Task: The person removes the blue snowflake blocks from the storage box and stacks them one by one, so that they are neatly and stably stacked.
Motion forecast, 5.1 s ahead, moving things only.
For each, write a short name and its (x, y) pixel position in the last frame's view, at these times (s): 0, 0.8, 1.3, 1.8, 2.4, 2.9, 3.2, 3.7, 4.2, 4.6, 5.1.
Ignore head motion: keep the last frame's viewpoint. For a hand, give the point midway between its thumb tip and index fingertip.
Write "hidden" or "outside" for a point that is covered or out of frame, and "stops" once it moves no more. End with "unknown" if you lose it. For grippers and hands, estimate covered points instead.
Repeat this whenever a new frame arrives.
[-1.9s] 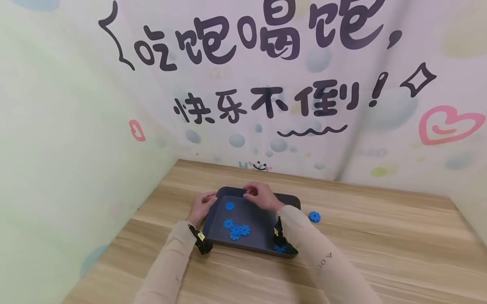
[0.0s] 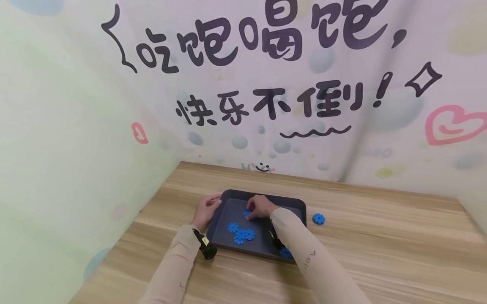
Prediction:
blue snowflake block: (248, 214) (251, 216) (253, 216) (254, 210) (268, 206) (304, 204) (317, 208) (320, 215) stops
right hand: (246, 214) (250, 216) (253, 217) (254, 210) (267, 206) (303, 205) (315, 208) (319, 214) stops

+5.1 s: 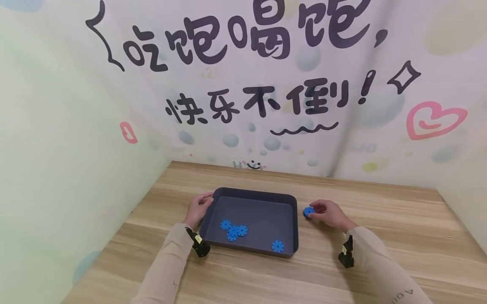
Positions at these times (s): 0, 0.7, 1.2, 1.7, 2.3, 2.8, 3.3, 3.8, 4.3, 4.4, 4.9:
blue snowflake block: (242, 231) (242, 231) (242, 231) (242, 231) (242, 231) (241, 229) (244, 219) (247, 216) (248, 217) (249, 217) (251, 213)
right hand: (308, 210) (289, 198) (256, 193) (244, 208) (241, 225) (241, 227) (244, 218) (245, 216) (247, 217) (247, 217) (250, 214)

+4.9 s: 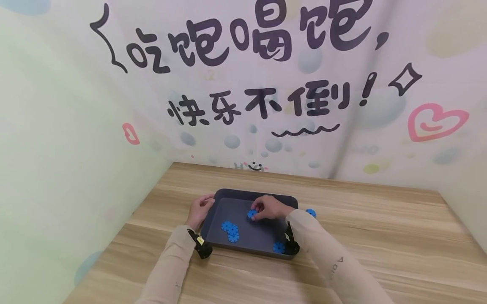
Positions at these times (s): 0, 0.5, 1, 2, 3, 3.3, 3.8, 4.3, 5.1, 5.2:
blue snowflake block: (252, 215) (255, 207) (276, 200) (314, 209) (311, 212) stops
right hand: (251, 215) (253, 208) (274, 201) (312, 209) (309, 212) (309, 212) (310, 211) (297, 211) (270, 233) (268, 234)

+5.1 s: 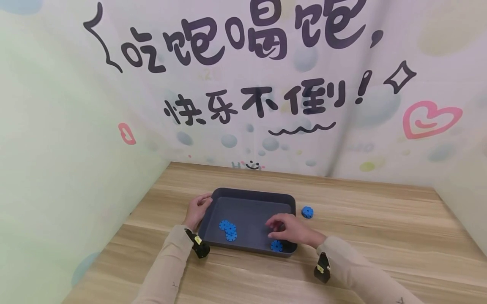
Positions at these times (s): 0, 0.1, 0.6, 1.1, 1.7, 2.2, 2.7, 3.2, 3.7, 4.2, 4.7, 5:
blue snowflake block: (276, 246) (276, 246) (276, 247) (273, 246) (270, 246) (265, 238) (263, 230) (263, 230) (262, 230) (262, 227) (269, 218) (280, 211)
right hand: (267, 231) (265, 232) (264, 238) (268, 243) (267, 244) (263, 237) (262, 228) (262, 230) (261, 231) (261, 226) (267, 218) (279, 212)

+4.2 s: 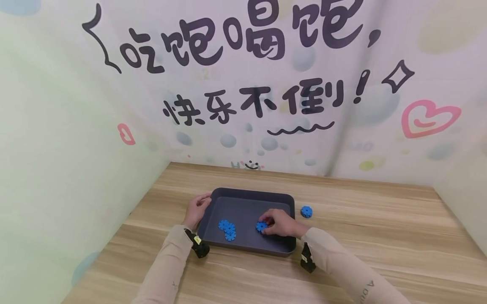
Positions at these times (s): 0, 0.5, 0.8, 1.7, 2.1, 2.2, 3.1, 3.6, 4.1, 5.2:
blue snowflake block: (261, 226) (267, 218) (279, 211) (305, 206) stops
right hand: (260, 226) (266, 218) (277, 212) (304, 206) (306, 208) (306, 208) (305, 210) (299, 204) (270, 198) (235, 208)

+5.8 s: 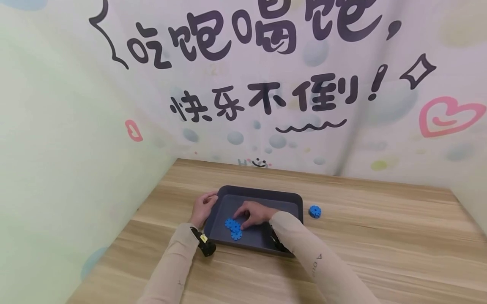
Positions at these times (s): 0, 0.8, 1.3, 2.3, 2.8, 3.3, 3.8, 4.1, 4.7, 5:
blue snowflake block: (236, 226) (238, 223) (245, 218) (251, 216) (253, 207) (268, 201) (296, 198) (312, 201) (317, 206) (316, 208)
right hand: (237, 223) (236, 223) (243, 219) (249, 217) (252, 208) (267, 200) (294, 199) (311, 202) (315, 206) (315, 208)

